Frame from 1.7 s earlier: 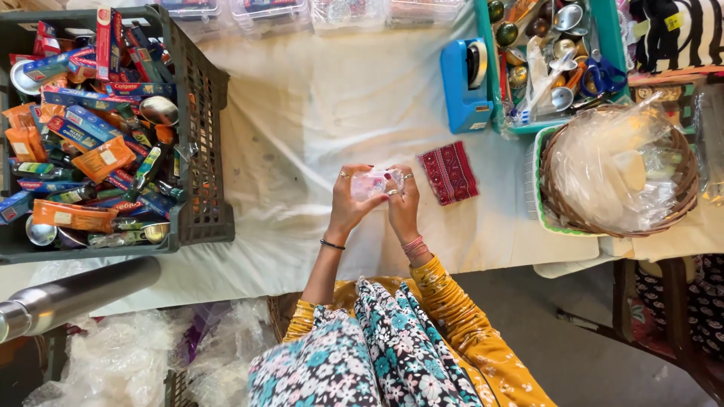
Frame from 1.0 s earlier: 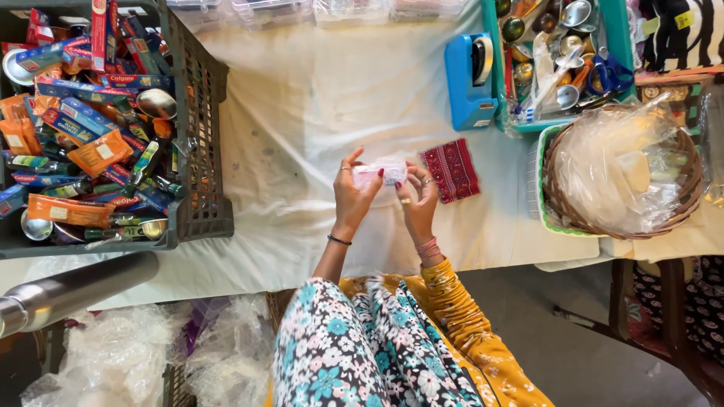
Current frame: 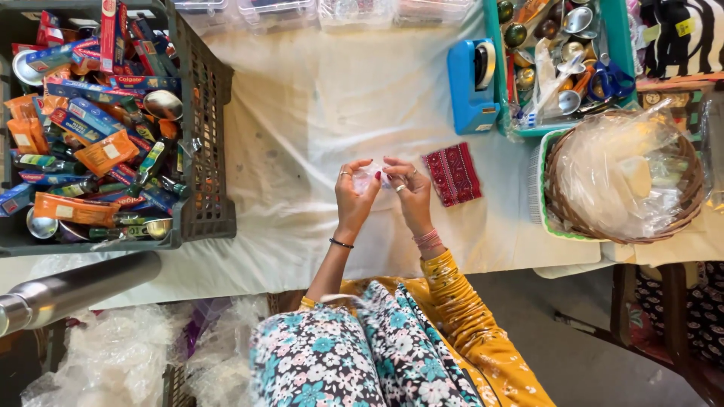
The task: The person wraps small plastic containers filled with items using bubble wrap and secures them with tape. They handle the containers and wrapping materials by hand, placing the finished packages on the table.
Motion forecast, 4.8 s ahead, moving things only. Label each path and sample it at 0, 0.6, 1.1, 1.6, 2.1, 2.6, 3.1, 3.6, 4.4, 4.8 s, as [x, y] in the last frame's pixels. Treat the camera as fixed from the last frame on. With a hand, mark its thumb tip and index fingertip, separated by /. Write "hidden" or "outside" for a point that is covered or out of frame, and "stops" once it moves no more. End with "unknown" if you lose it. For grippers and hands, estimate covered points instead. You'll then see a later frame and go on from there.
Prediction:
left hand: [377, 175]/[368, 163] [376, 175]/[360, 161] [376, 174]/[353, 151] [353, 190]/[347, 165] [357, 177]/[358, 172] [355, 177]/[351, 173] [365, 187]/[362, 180] [370, 184]/[371, 167] [367, 185]/[366, 165] [368, 190]/[370, 158]
right hand: [390, 177]/[386, 171] [385, 181]/[381, 170] [386, 178]/[378, 172] [375, 194]/[378, 178] [376, 189]/[379, 175] [375, 192]/[380, 176] [373, 189]/[376, 174] [375, 192]/[377, 173] [374, 188]/[390, 168] [384, 187]/[387, 170]

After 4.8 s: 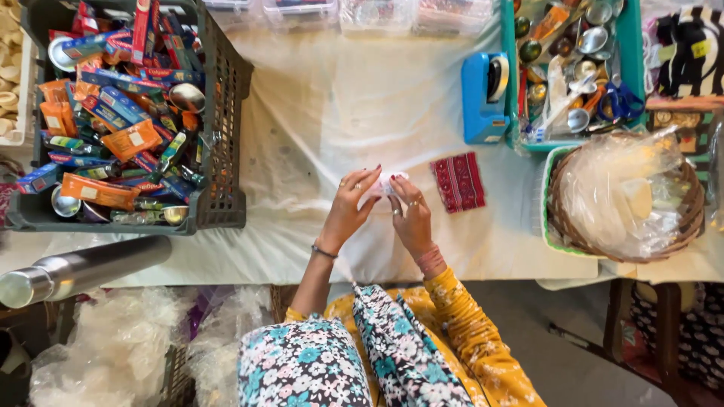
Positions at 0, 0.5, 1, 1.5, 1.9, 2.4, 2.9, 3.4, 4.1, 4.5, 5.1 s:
bubble-wrapped plastic container: [382, 187] [381, 173] [380, 170] [383, 167] [381, 169] [378, 171] [373, 179] [372, 177] [377, 177] [382, 175] [386, 179]
left hand: [376, 198]/[380, 169] [375, 182]/[384, 169] [374, 174]/[380, 163] [371, 178]/[379, 166] [372, 180]/[378, 168] [371, 185]/[377, 172] [370, 187]/[374, 174] [372, 190]/[374, 177] [371, 191]/[376, 167] [372, 187]/[373, 159] [405, 227]/[385, 203]
right hand: [391, 196]/[395, 181] [387, 183]/[397, 171] [410, 171]/[435, 150] [498, 109]/[504, 110] [504, 120]/[503, 116] [471, 152]/[470, 149] [382, 172]/[379, 167] [382, 171]/[392, 160] [384, 180]/[400, 169] [385, 181]/[403, 158] [409, 188]/[413, 178]

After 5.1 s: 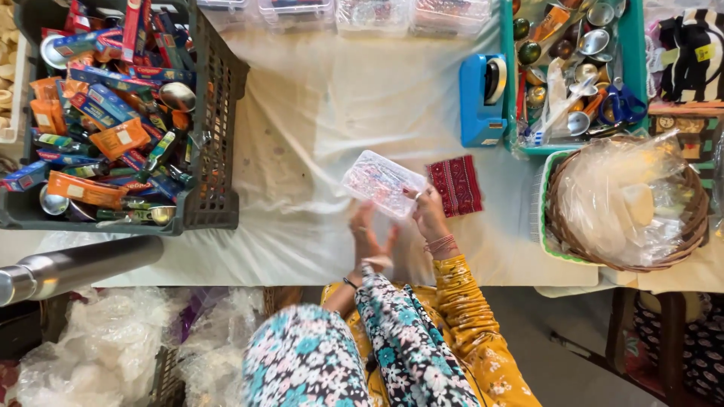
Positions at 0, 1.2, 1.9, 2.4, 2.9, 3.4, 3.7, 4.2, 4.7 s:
bubble-wrapped plastic container: [385, 184] [375, 18] outside outside outside outside outside [379, 2] [389, 2]
clear container with orange packet: [297, 8] [297, 8] [297, 8] [294, 2] [301, 3] [298, 23] [311, 85] [319, 87] [319, 87]
left hand: [403, 233]/[382, 209] [354, 59]/[348, 61] [361, 23]/[343, 41] [308, 15]/[305, 2] [318, 32]/outside [315, 41]/[307, 16] [327, 96]/[321, 86] [389, 66]/[346, 3] [369, 29]/outside
right hand: [409, 193]/[413, 183] [420, 180]/[413, 180] [418, 182]/[413, 184] [414, 188]/[410, 190] [415, 191]/[412, 193] [416, 186]/[413, 188] [416, 186]/[413, 188] [420, 182]/[415, 185] [415, 194]/[411, 195]

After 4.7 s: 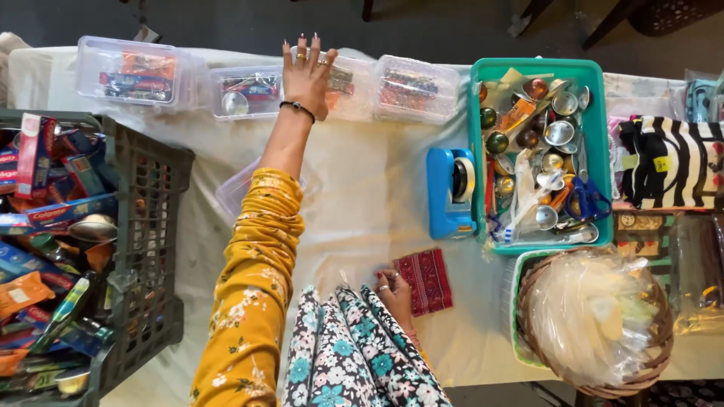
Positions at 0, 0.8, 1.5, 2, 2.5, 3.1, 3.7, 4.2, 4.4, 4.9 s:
clear container with orange packet: [247, 190] [247, 190] [247, 190] [247, 190] [247, 190] [215, 246] hidden hidden hidden hidden
clear container with metal cup: [249, 93] [249, 93] [252, 106] [266, 154] [263, 182] [218, 226] stops
left hand: [321, 99]/[330, 45] [316, 108]/[320, 63] [251, 142]/[232, 79] [287, 187]/[239, 129] [281, 176]/[244, 168] [205, 226]/[179, 228] outside/[432, 399] outside outside outside
right hand: [380, 275]/[375, 275] [380, 279]/[377, 277] [386, 275]/[383, 275] [385, 271]/[380, 271] [326, 226]/[321, 215] [234, 254]/[244, 218] [311, 228]/[311, 221] [286, 235]/[284, 228] [266, 225]/[267, 223] [245, 241]/[255, 230]

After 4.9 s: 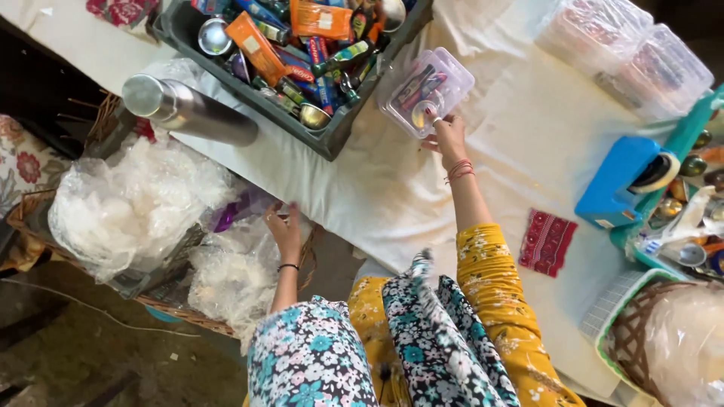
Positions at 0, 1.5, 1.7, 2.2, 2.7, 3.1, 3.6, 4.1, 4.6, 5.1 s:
bubble wrap sheet: hidden [317, 200] [401, 186] [512, 179] [489, 183] [474, 195] [468, 203] [445, 205] [465, 208] [465, 201]
left hand: [295, 205]/[279, 201] [351, 235]/[344, 218] [280, 219]/[281, 202] [329, 185]/[326, 180] [436, 193]/[436, 181] [410, 185]/[403, 179] [410, 191]/[412, 184] [393, 174]/[388, 181] [460, 222]/[464, 179] [459, 223]/[463, 179]
right hand: [430, 114]/[434, 115] [361, 215]/[354, 198] [437, 200]/[438, 186] [526, 221]/[521, 212] [532, 235]/[536, 231] [516, 231]/[521, 226] [526, 224]/[554, 216] [468, 214]/[498, 195] [483, 223]/[523, 202] [524, 180]/[543, 187]

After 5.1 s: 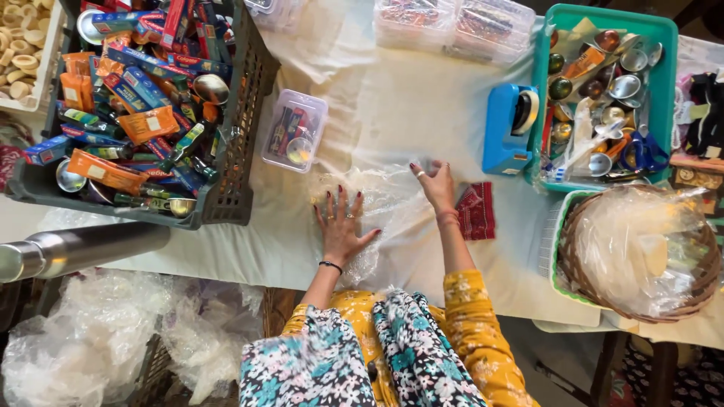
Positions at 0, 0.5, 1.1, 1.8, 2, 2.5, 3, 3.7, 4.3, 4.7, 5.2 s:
bubble wrap sheet: [377, 209] [382, 204] [380, 213] [424, 219] [400, 214] [394, 186] [392, 184] [384, 190] stops
left hand: [379, 231]/[360, 194] [379, 231]/[363, 193] [383, 233]/[374, 209] [394, 206]/[418, 198] [371, 199]/[400, 183] [360, 213]/[364, 208] [342, 201]/[338, 201] [320, 208]/[315, 207] [320, 192]/[316, 189] [368, 213]/[359, 188] [319, 158]/[264, 135]
right hand: [415, 165]/[437, 161] [434, 155]/[440, 161] [430, 212]/[434, 202] [479, 232]/[436, 211] [425, 237]/[416, 217] [435, 211]/[439, 203] [440, 203]/[447, 200] [393, 231]/[398, 203] stops

